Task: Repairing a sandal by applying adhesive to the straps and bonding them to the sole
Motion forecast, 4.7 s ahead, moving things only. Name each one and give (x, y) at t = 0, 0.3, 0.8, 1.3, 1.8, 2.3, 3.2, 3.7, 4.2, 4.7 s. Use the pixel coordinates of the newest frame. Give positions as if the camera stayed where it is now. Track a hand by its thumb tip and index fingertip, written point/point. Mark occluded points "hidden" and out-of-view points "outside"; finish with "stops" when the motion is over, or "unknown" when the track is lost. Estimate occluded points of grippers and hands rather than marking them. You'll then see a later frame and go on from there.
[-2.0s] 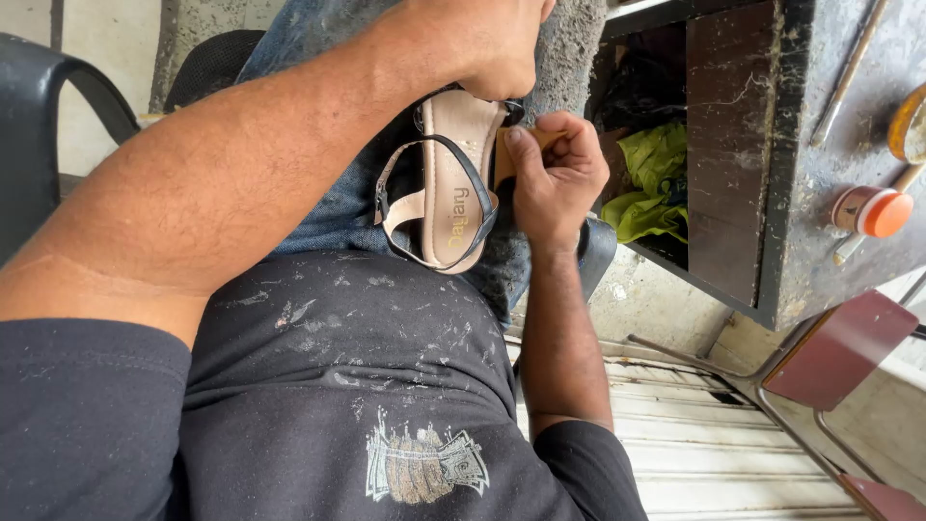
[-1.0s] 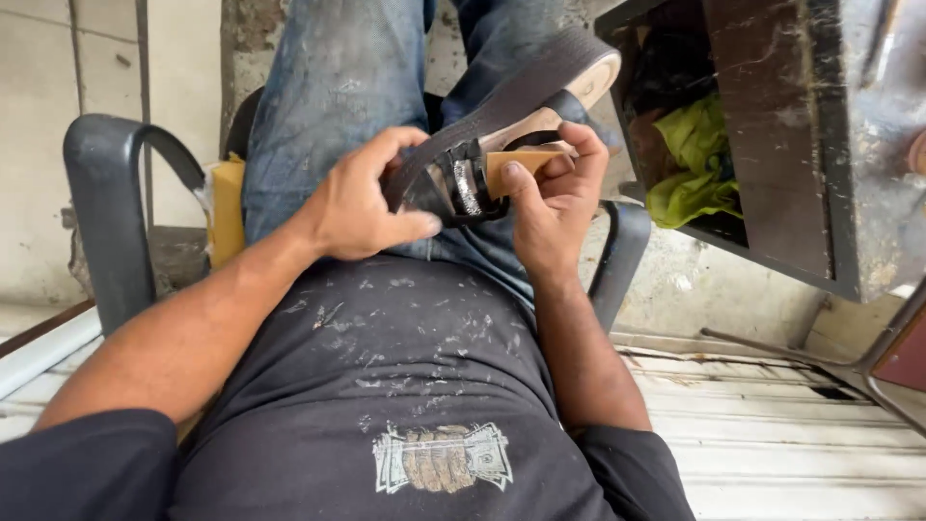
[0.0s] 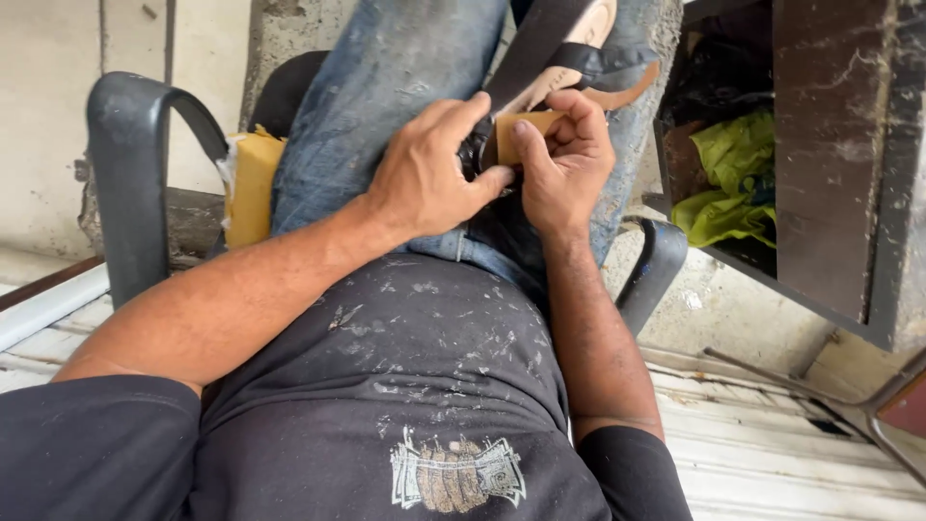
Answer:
small yellow-orange rubber piece: (524, 133) (527, 133) (524, 134) (531, 131) (524, 140) (527, 141) (527, 143) (541, 161) (535, 160) (532, 159)
left hand: (502, 172)/(483, 94) (507, 187)/(481, 101) (510, 194)/(482, 103) (504, 192)/(486, 105) (500, 195)/(485, 107) (501, 195)/(484, 105) (515, 201)/(489, 110) (502, 128)/(485, 120) (478, 118)/(481, 122) (496, 134)/(489, 97)
right hand: (523, 122)/(550, 104) (525, 119)/(551, 91) (517, 122)/(540, 83) (529, 117)/(550, 83) (517, 134)/(538, 98) (520, 130)/(538, 102) (508, 151)/(521, 111) (524, 172)/(537, 123) stops

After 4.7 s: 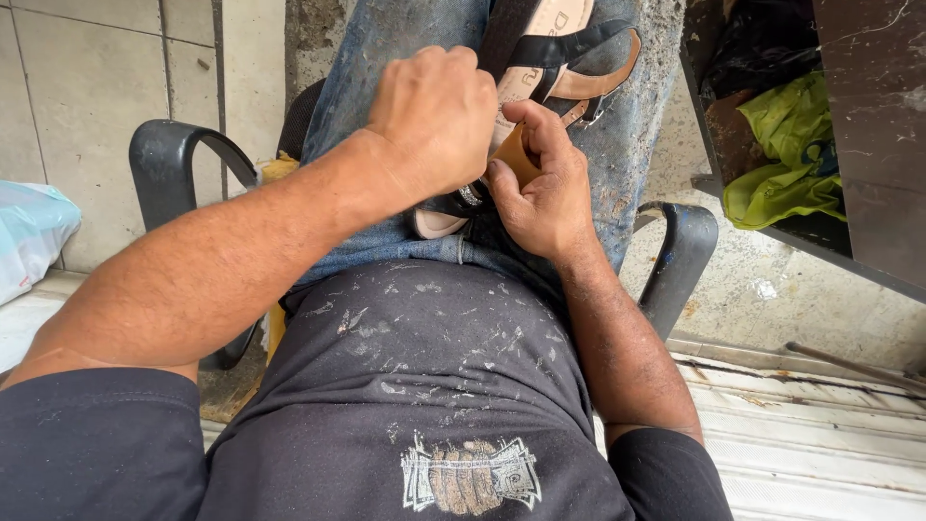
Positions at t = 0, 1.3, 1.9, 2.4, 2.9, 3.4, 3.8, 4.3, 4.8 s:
black wedge sandal with beige insole: (512, 90) (502, 98) (488, 107) (482, 108) (482, 111) (499, 103) (480, 93) (476, 101) (475, 100)
small yellow-orange rubber piece: (515, 153) (510, 137) (497, 137) (498, 136) (491, 144) (520, 142) (489, 119) stops
left hand: (481, 132)/(472, 97) (475, 149)/(480, 100) (458, 152)/(469, 117) (459, 160)/(469, 121) (458, 165)/(462, 128) (470, 154)/(471, 109) (457, 148)/(456, 100) (456, 150)/(462, 105) (459, 153)/(462, 105)
right hand: (502, 169)/(508, 113) (505, 132)/(532, 96) (493, 132)/(516, 93) (493, 131)/(514, 89) (489, 134)/(502, 98) (520, 138)/(556, 97) (474, 125)/(515, 74) (472, 121)/(513, 93) (474, 120)/(495, 125)

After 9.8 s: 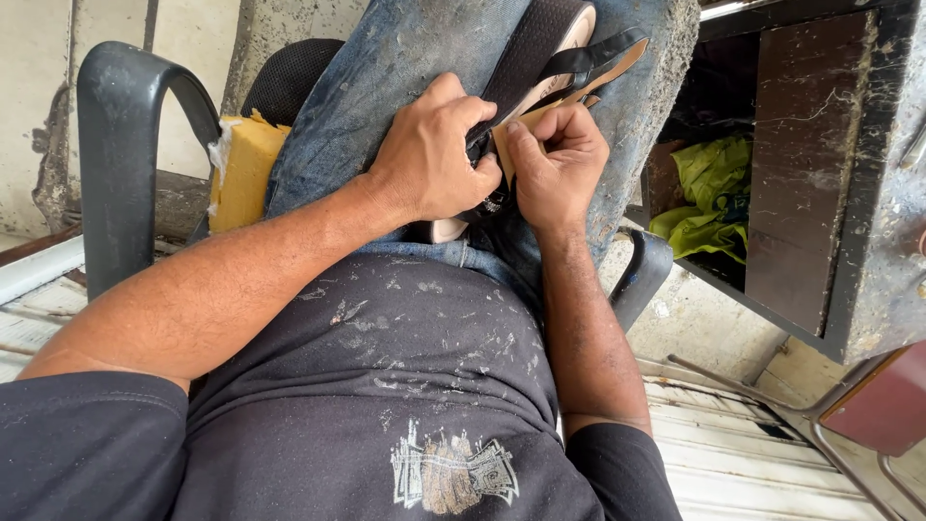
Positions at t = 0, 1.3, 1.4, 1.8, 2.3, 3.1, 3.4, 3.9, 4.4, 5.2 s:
black wedge sandal with beige insole: (511, 101) (503, 162) (502, 161) (497, 163) (497, 164) (493, 168) (491, 167) (494, 169) (505, 161) (511, 168)
small yellow-orange rubber piece: (517, 132) (577, 179) (560, 169) (535, 167) (527, 177) (514, 183) (512, 183) (512, 184) (586, 204) (548, 190)
left hand: (487, 155)/(491, 105) (509, 114)/(533, 107) (512, 114)/(533, 109) (513, 109)/(532, 117) (510, 113)/(533, 120) (509, 121)/(529, 126) (510, 121)/(531, 121) (506, 121)/(519, 129) (535, 116)/(547, 118) (548, 128)/(551, 140)
right hand: (517, 123)/(541, 145) (567, 174)/(567, 169) (558, 165)/(558, 165) (549, 154)/(538, 162) (559, 173)/(531, 177) (529, 171)/(519, 180) (531, 169)/(517, 176) (530, 170)/(517, 173) (565, 210)/(580, 207) (571, 174)/(555, 188)

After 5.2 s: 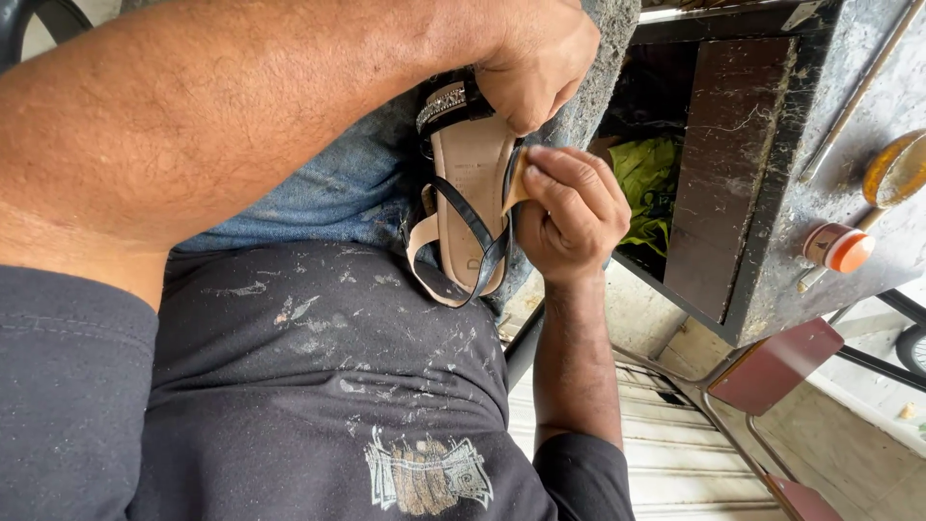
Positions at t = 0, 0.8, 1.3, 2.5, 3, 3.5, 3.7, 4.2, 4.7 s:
small yellow-orange rubber piece: (517, 181) (503, 177) (505, 177) (543, 155) (524, 157) (524, 160) (519, 167) (511, 158) (556, 189)
left hand: (515, 113)/(517, 126) (513, 114)/(509, 127) (517, 108)/(509, 120) (509, 110)/(508, 119) (517, 112)/(510, 111) (511, 121)/(509, 109) (512, 126)/(511, 108) (508, 130)/(505, 110) (506, 116)/(506, 125)
right hand: (542, 166)/(524, 179) (517, 169)/(508, 174) (516, 168)/(510, 177) (534, 153)/(546, 169) (526, 149)/(535, 190) (523, 149)/(524, 185) (516, 156)/(520, 188) (517, 151)/(520, 187) (542, 195)/(550, 204)

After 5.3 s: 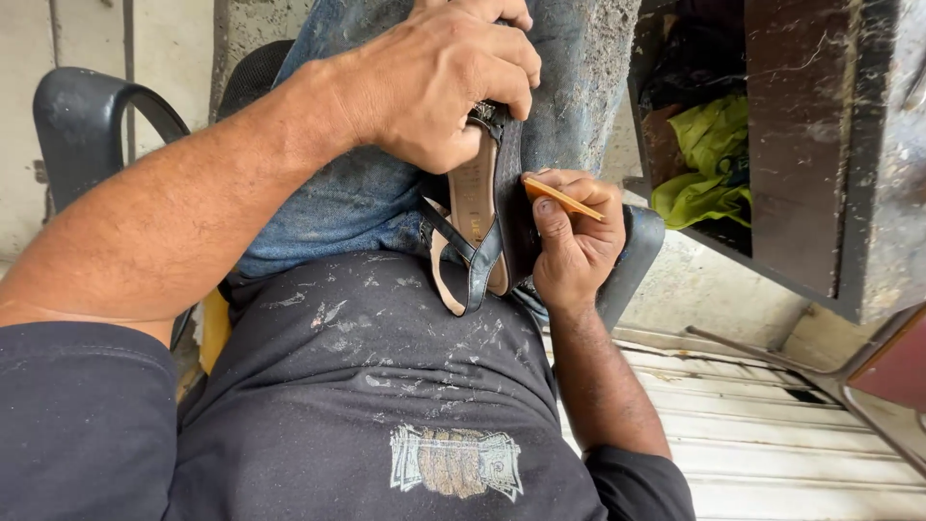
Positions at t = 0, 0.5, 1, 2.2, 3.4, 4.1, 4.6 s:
black wedge sandal with beige insole: (485, 159) (490, 158) (500, 147) (510, 180) (569, 116) (550, 126) (518, 117)
small yellow-orange rubber piece: (563, 198) (536, 142) (569, 133) (561, 157) (607, 148) (583, 163) (607, 118)
left hand: (473, 121)/(512, 122) (473, 144)/(525, 99) (493, 164)/(529, 117) (484, 145)/(550, 72) (568, 86)/outside (535, 94)/(498, 14) (514, 63)/(497, 22)
right hand: (545, 200)/(563, 198) (521, 153)/(534, 148) (557, 148)/(607, 101) (524, 160)/(535, 115) (570, 144)/(590, 146) (537, 154)/(573, 154) (559, 103)/(578, 106)

